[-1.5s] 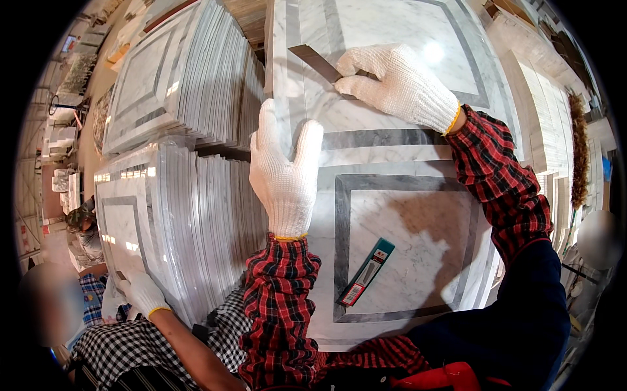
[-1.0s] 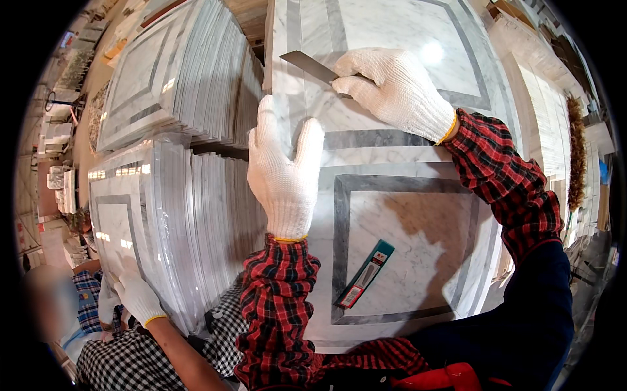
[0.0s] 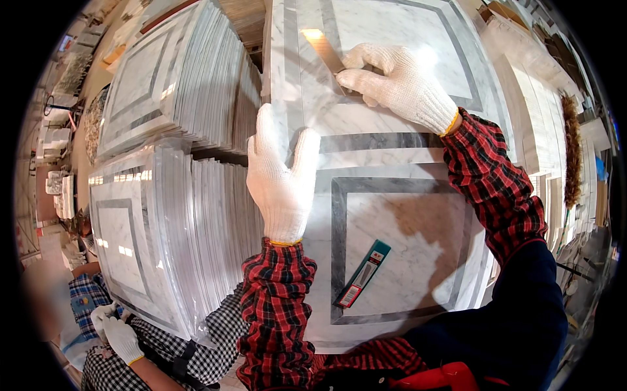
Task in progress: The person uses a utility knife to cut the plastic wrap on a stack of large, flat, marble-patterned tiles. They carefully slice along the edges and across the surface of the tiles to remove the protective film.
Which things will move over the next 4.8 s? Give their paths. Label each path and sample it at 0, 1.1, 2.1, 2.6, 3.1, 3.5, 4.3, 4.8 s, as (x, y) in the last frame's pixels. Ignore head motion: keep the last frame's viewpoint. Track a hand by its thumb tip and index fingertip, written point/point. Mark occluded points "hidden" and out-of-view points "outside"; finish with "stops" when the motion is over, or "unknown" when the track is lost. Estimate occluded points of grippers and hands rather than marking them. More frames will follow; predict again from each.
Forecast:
metal utility knife blade: (325, 53) (307, 78) (317, 67) (308, 81) hidden hidden hidden hidden
marble tile with gray borders: (387, 34) (387, 34) (387, 34) (387, 34) (387, 34) (387, 34) (342, 53) (408, 107)
left hand: (310, 134)/(267, 106) (312, 133)/(266, 107) (311, 133)/(269, 109) (312, 134)/(270, 111) (312, 135)/(260, 111) (351, 111)/(302, 89) (347, 130)/(314, 118) (364, 185)/(338, 176)
right hand: (344, 79)/(343, 82) (333, 90)/(337, 85) (339, 89)/(339, 86) (332, 93)/(336, 89) (330, 38)/(327, 28) (404, 12)/(395, 13) (386, 46)/(377, 45) (400, 105)/(381, 98)

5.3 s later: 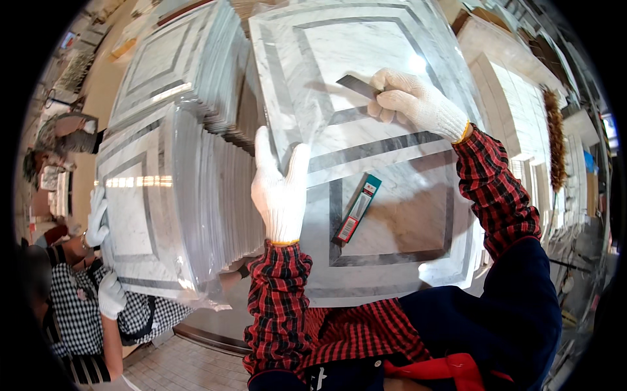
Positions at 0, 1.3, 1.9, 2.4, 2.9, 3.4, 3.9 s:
metal utility knife blade: (360, 87) (349, 115) (344, 119) stops
marble tile with gray borders: (361, 59) (354, 63) (345, 61) stops
left hand: (304, 150)/(264, 131) (340, 186)/(289, 137) (338, 187)/(290, 135) (337, 185)/(290, 136) (338, 188)/(289, 138) (335, 189)/(288, 138) (340, 188)/(291, 136)
right hand: (383, 99)/(378, 103) (356, 121)/(360, 111) (362, 111)/(360, 108) (362, 114)/(360, 111) (362, 117)/(363, 108) (361, 116)/(365, 110) (360, 110)/(360, 107)

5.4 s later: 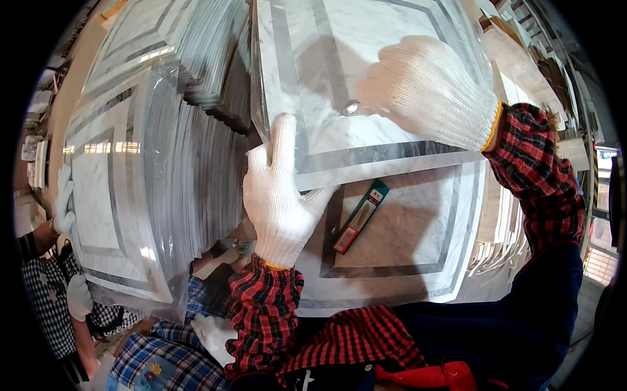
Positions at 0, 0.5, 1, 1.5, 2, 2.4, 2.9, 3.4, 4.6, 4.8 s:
left hand: (334, 181)/(283, 119) (329, 180)/(282, 119) (327, 181)/(285, 115) (333, 182)/(284, 116) (333, 181)/(285, 115) (332, 180)/(284, 118) (329, 183)/(287, 115) (336, 153)/(280, 99) (334, 144)/(281, 102) (333, 143)/(280, 101)
right hand: (375, 102)/(376, 95) (375, 96)/(376, 87) (371, 105)/(379, 96) (374, 107)/(378, 96) (374, 104)/(377, 98) (379, 104)/(380, 97) (379, 110)/(380, 100) (386, 102)/(383, 90) (380, 109)/(380, 106) (381, 115)/(376, 112)

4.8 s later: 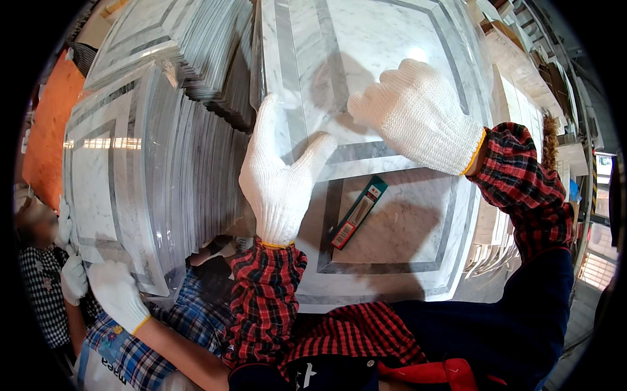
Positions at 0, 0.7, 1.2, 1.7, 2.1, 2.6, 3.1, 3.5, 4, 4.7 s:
metal utility knife blade: (350, 109) (351, 109) (352, 108) (386, 95) (355, 106) (353, 108) stops
right hand: (378, 112)/(374, 109) (373, 117)/(372, 117) (377, 115)/(372, 110) (400, 99)/(396, 90) (372, 110)/(372, 108) (375, 110)/(373, 107) (374, 111)/(371, 107) (372, 114)/(372, 110) (377, 117)/(368, 106) (374, 111)/(371, 109)

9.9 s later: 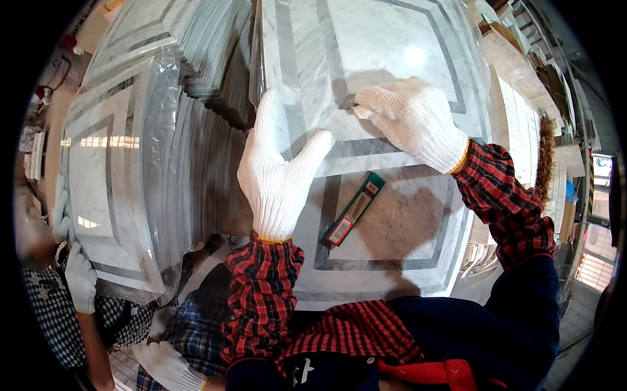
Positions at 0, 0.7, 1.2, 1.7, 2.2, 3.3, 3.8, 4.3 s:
metal utility knife blade: (350, 105) (363, 99) (348, 105) (342, 107) (346, 106) (350, 109) (374, 101) (348, 106)
left hand: (324, 138)/(276, 97) (326, 139)/(276, 98) (325, 138)/(275, 97) (324, 134)/(274, 95) (326, 137)/(282, 96) (327, 139)/(282, 95) (330, 137)/(287, 95) (324, 137)/(290, 97)
right hand: (365, 112)/(364, 103) (374, 105)/(374, 95) (367, 110)/(362, 104) (374, 113)/(367, 108) (374, 111)/(369, 106) (372, 113)/(368, 108) (387, 105)/(382, 96) (362, 114)/(363, 100)

